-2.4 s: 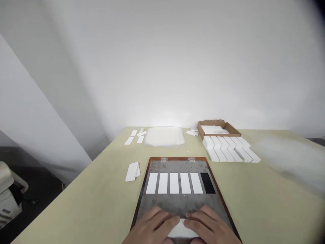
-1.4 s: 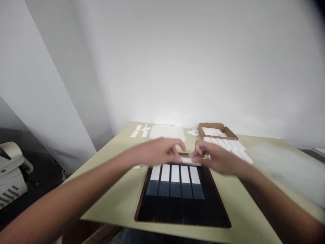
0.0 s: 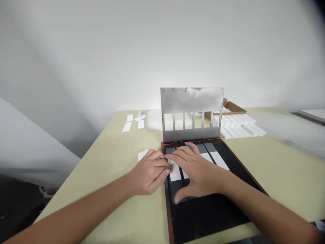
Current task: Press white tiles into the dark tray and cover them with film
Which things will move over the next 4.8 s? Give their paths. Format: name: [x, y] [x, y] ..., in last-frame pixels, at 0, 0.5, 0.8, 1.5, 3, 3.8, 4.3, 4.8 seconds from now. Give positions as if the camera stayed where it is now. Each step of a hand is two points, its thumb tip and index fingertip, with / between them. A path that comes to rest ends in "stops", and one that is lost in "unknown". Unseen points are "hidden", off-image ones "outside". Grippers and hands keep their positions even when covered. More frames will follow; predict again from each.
clear plastic film strip: [174, 169] [176, 164] [176, 161] [175, 160] [177, 162] [172, 160] stops
left hand: [167, 170]/[174, 172] [173, 231]/[179, 202] [176, 204]/[183, 185] [172, 181]/[177, 171] [180, 194]/[185, 179] [174, 199]/[180, 187] [174, 181]/[180, 175] [169, 174]/[175, 169]
right hand: [173, 204]/[165, 160] [172, 177]/[166, 155] [177, 161]/[168, 156] [173, 180]/[168, 158] [183, 165]/[168, 162] [174, 168]/[166, 162] [181, 167]/[167, 162] [172, 178]/[166, 160]

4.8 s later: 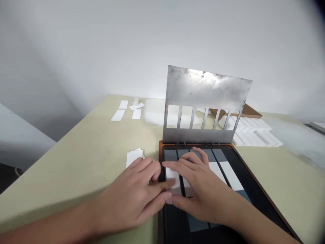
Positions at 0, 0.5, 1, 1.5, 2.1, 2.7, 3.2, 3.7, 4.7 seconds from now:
left hand: [166, 191]/[175, 182] [172, 217]/[179, 199] [171, 202]/[177, 196] [169, 200]/[171, 200] [158, 196]/[172, 186] [170, 202]/[179, 191] [167, 193]/[180, 191] [171, 213]/[179, 199] [171, 204]/[180, 198]
right hand: [170, 195]/[164, 168] [174, 173]/[164, 167] [174, 168]/[172, 156] [171, 198]/[167, 160] [168, 184]/[162, 167] [182, 173]/[165, 168] [168, 197]/[164, 165] [175, 175]/[164, 168] [179, 175]/[174, 178]

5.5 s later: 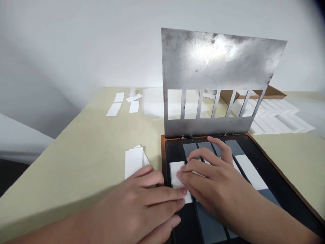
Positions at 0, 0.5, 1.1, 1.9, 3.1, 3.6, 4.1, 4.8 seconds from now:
clear plastic film strip: [200, 182] [200, 182] [200, 182] [200, 182] [201, 181] [198, 174] [198, 172] [198, 171]
left hand: [179, 216]/[189, 204] [178, 216]/[190, 204] [176, 215]/[185, 205] [176, 197]/[186, 200] [200, 226]/[206, 208] outside/[211, 216] outside/[208, 203] [203, 231]/[205, 200]
right hand: [186, 178]/[183, 182] [185, 177]/[183, 182] [186, 178]/[183, 184] [234, 172]/[228, 180] [209, 225]/[193, 170] [202, 180]/[191, 169] [205, 207]/[189, 162] [203, 184]/[190, 165]

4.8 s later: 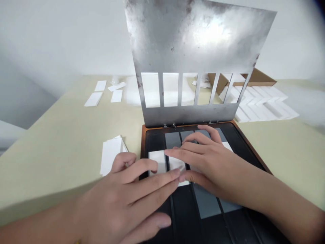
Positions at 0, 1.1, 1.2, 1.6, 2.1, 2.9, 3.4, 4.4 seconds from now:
clear plastic film strip: [176, 161] [175, 161] [175, 161] [175, 165] [177, 167] [177, 168] [177, 168] [182, 165]
left hand: [168, 217]/[177, 188] [170, 201]/[187, 181] [172, 203]/[187, 181] [171, 203]/[186, 182] [173, 202]/[184, 181] [162, 190]/[180, 180] [160, 194]/[179, 182] [186, 187]/[207, 181]
right hand: [180, 172]/[167, 155] [179, 159]/[171, 141] [178, 157]/[174, 139] [180, 158]/[176, 156] [184, 159]/[176, 163] [184, 162]/[176, 165] [179, 174]/[185, 181] [202, 161]/[196, 157]

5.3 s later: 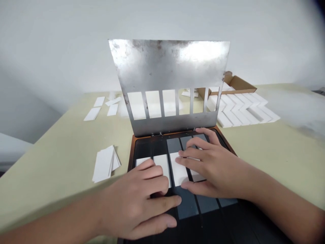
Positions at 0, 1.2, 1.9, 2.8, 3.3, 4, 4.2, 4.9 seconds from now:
clear plastic film strip: [180, 171] [180, 171] [180, 171] [180, 171] [180, 171] [180, 172] [180, 171] [177, 162]
left hand: [175, 218]/[179, 202] [177, 224]/[181, 199] [176, 225]/[180, 200] [174, 212]/[179, 196] [175, 216]/[179, 198] [173, 218]/[179, 199] [172, 212]/[179, 194] [173, 200]/[185, 183]
right hand: [183, 183]/[177, 163] [185, 182]/[177, 162] [184, 183]/[176, 161] [185, 190]/[177, 163] [186, 182]/[177, 160] [187, 213]/[177, 162] [185, 207]/[177, 162] [183, 171]/[177, 164]

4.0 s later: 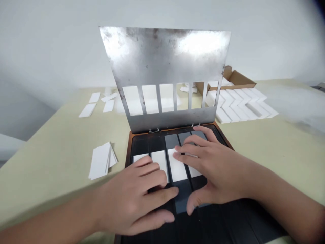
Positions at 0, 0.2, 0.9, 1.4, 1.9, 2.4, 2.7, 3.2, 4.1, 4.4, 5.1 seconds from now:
clear plastic film strip: [178, 168] [177, 168] [175, 159] stops
left hand: [171, 214]/[176, 195] [170, 208]/[177, 190] [170, 196]/[182, 179] [170, 193]/[178, 175] [177, 210]/[188, 188] [174, 194]/[179, 174] [172, 198]/[177, 183] [177, 202]/[182, 185] [169, 188]/[176, 177] [175, 200]/[184, 184] [175, 198]/[179, 177]
right hand: [185, 208]/[175, 159] [183, 203]/[175, 159] [181, 167]/[174, 160] [177, 179]/[170, 153] [178, 165]/[172, 156] [176, 191]/[172, 155] [176, 173]/[173, 157] [179, 162]/[173, 157] [174, 172]/[171, 156] [176, 165]/[171, 156] [176, 160]/[173, 143]

